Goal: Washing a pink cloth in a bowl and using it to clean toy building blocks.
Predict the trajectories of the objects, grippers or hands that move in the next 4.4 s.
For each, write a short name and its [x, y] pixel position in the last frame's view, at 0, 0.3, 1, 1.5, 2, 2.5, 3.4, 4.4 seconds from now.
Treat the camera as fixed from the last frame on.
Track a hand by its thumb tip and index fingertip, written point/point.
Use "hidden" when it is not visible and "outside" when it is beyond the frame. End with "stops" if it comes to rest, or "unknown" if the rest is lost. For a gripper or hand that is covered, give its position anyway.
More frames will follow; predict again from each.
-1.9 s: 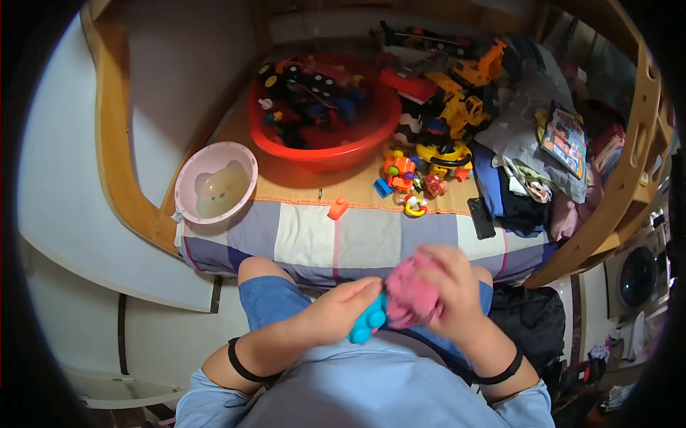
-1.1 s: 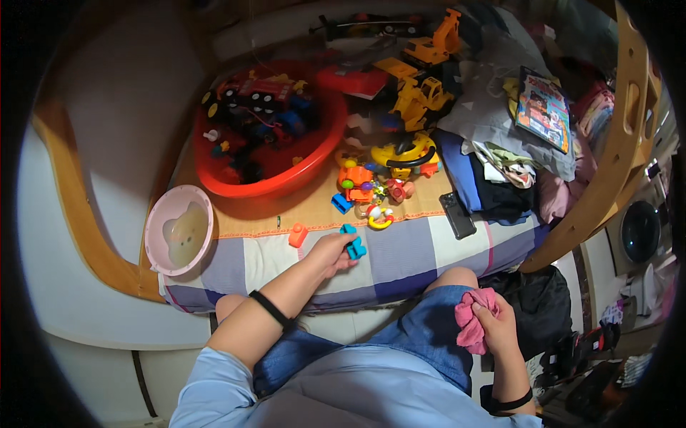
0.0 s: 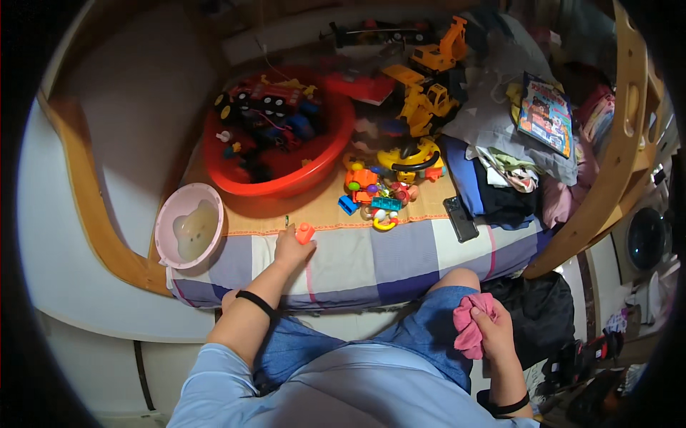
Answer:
pink cloth: [472, 323] [464, 335] [462, 341] [459, 340] [422, 342] [366, 326] [355, 340] [326, 391]
orange building block: [305, 229] [302, 231] hidden hidden [303, 303] [314, 357] [307, 383] [300, 349]
left hand: [309, 242]/[292, 224] [305, 241]/[299, 234] [309, 243]/[303, 236] [306, 241]/[298, 236] [286, 264]/[323, 268] [296, 314]/[342, 322] [292, 333]/[343, 337] [267, 330]/[304, 317]
right hand: [474, 310]/[473, 300] [465, 321]/[465, 310] [463, 328]/[463, 317] [459, 328]/[459, 317] [420, 345]/[426, 314] [362, 334]/[373, 307] [349, 354]/[361, 329] [329, 390]/[329, 362]

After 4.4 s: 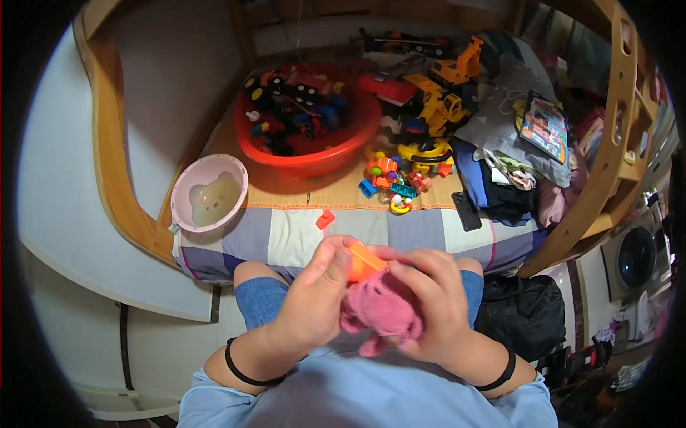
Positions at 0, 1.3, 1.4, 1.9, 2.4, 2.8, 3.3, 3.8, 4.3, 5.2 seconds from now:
pink cloth: [382, 310] [394, 303] [387, 307] [399, 343] [404, 343] [409, 334] [431, 315] [424, 319] stops
orange building block: [363, 263] [362, 272] [355, 273] [377, 315] [378, 314] [374, 301] [376, 306] [368, 319] [369, 319] [350, 291]
left hand: [332, 247]/[362, 241] [340, 258]/[374, 248] [354, 269]/[379, 248] [395, 354]/[382, 273] [364, 317]/[393, 288] [374, 315]/[382, 261] [396, 324]/[391, 252] [391, 338]/[397, 250] [397, 333]/[397, 249] [347, 301]/[371, 265]
right hand: [379, 318]/[395, 269] [389, 310]/[401, 233] [374, 323]/[382, 246] [376, 345]/[378, 288] [382, 341]/[392, 293] [394, 337]/[405, 263] [422, 294]/[415, 263] [406, 315]/[405, 274] stops

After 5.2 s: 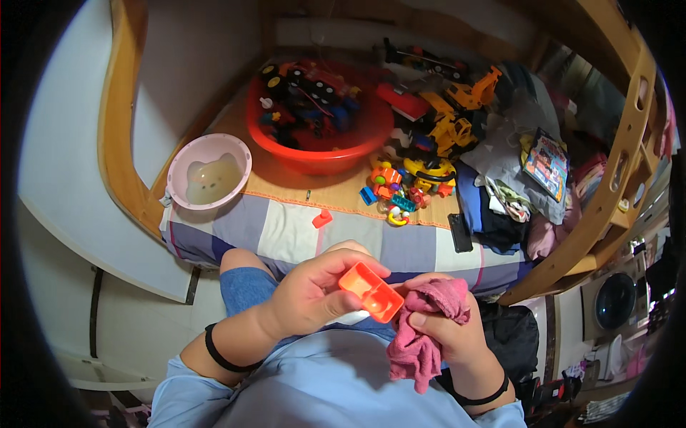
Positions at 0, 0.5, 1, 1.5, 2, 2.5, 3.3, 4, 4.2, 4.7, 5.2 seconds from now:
pink cloth: [427, 326] [409, 321] [425, 326] [468, 282] [429, 315] [461, 315] [464, 310] [411, 318] [417, 321] stops
orange building block: [371, 292] [364, 306] [390, 313] [388, 316] [366, 217] [375, 216] stops
red-orange curved block: [322, 218] [322, 218] [322, 218] [322, 218] [322, 218] [322, 218] [323, 214] [387, 309] [391, 322] [386, 280] [390, 303]
left hand: [362, 302]/[384, 270] [354, 267]/[393, 260] [396, 337]/[396, 260] [385, 353]/[384, 264] [365, 249]/[358, 217] [368, 216]/[366, 227] [327, 225]/[318, 217] [372, 318]/[395, 293] [379, 332]/[395, 305] [374, 283]/[390, 263] [393, 308]/[403, 300]
right hand: [412, 318]/[409, 283] [403, 326]/[415, 274] [395, 337]/[407, 296] [462, 278]/[470, 245] [425, 311]/[425, 296] [466, 302]/[465, 299] [478, 293]/[473, 286] [391, 320]/[397, 280] [409, 313]/[408, 282] [404, 331]/[438, 281] [398, 328]/[416, 269]

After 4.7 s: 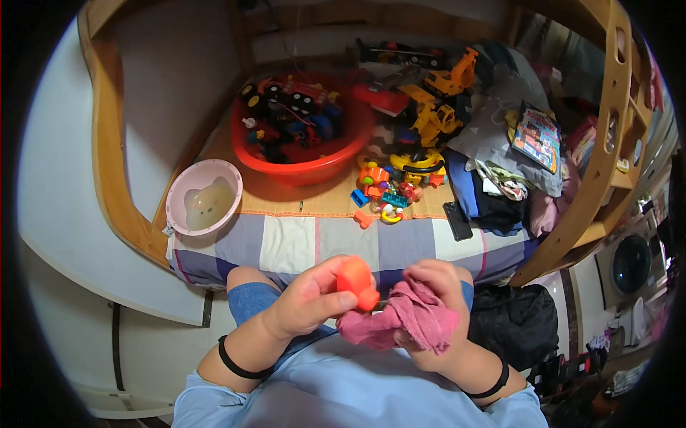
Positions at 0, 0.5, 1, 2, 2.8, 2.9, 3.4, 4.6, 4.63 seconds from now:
pink cloth: [405, 319] [405, 316] [384, 321] [399, 290] [426, 283] [406, 295] [402, 295] [426, 278] [434, 280]
red-orange curved block: [357, 282] [361, 304] [358, 302] [352, 299] [350, 287] [355, 295] [361, 311] [366, 305] [366, 302]
left hand: [352, 286]/[370, 263] [372, 308]/[386, 299] [354, 281]/[380, 267] [342, 279]/[380, 270] [358, 291]/[375, 264] [374, 313]/[380, 262] [370, 328]/[384, 271] [370, 333]/[385, 285] [370, 331]/[384, 281]
right hand: [388, 329]/[415, 278] [385, 327]/[394, 268] [383, 322]/[402, 249] [394, 287]/[406, 258] [418, 284]/[427, 261] [401, 298]/[409, 271] [392, 303]/[400, 274] [413, 286]/[428, 257] [419, 281]/[437, 252]

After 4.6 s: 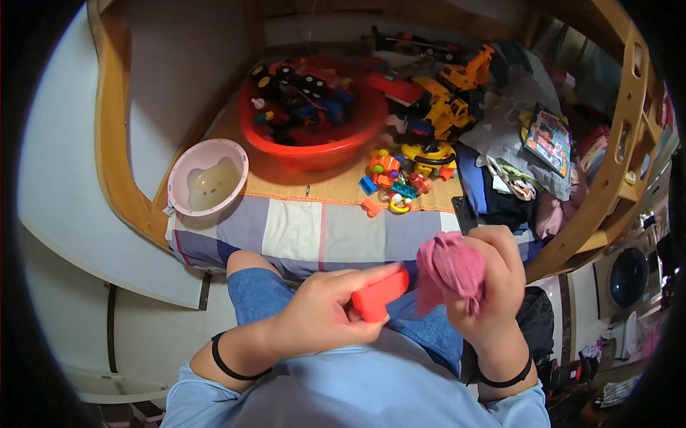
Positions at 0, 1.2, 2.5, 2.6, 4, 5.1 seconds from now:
pink cloth: [449, 273] [453, 263] [381, 327] [389, 326] [376, 304] [437, 276]
red-orange curved block: [379, 294] [361, 286] [372, 271] [373, 273] [350, 249] [351, 268]
left hand: [378, 324]/[395, 272] [369, 320]/[381, 261] [362, 266]/[381, 242] [361, 266]/[381, 243] [326, 249]/[341, 210] [359, 285]/[352, 244]
right hand: [434, 273]/[453, 244] [449, 262]/[456, 246] [381, 331]/[384, 298] [384, 329]/[388, 296] [383, 311]/[383, 282] [453, 255]/[455, 245]

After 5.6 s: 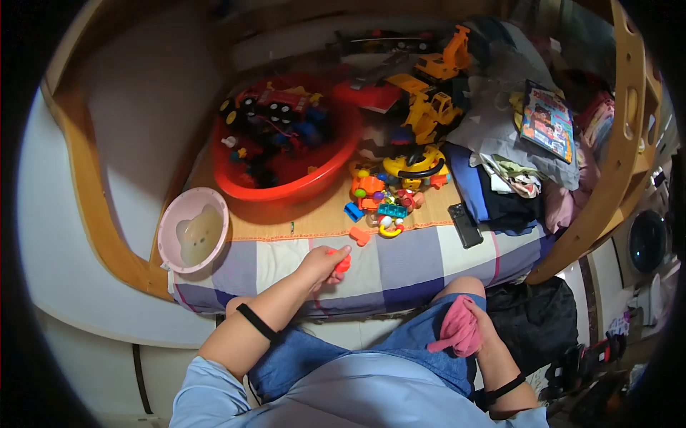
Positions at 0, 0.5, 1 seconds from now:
red-orange curved block: [340, 262] [358, 233] [358, 233]
left hand: [348, 247]/[345, 262] [331, 219]/[336, 226] [295, 210]/[291, 192]

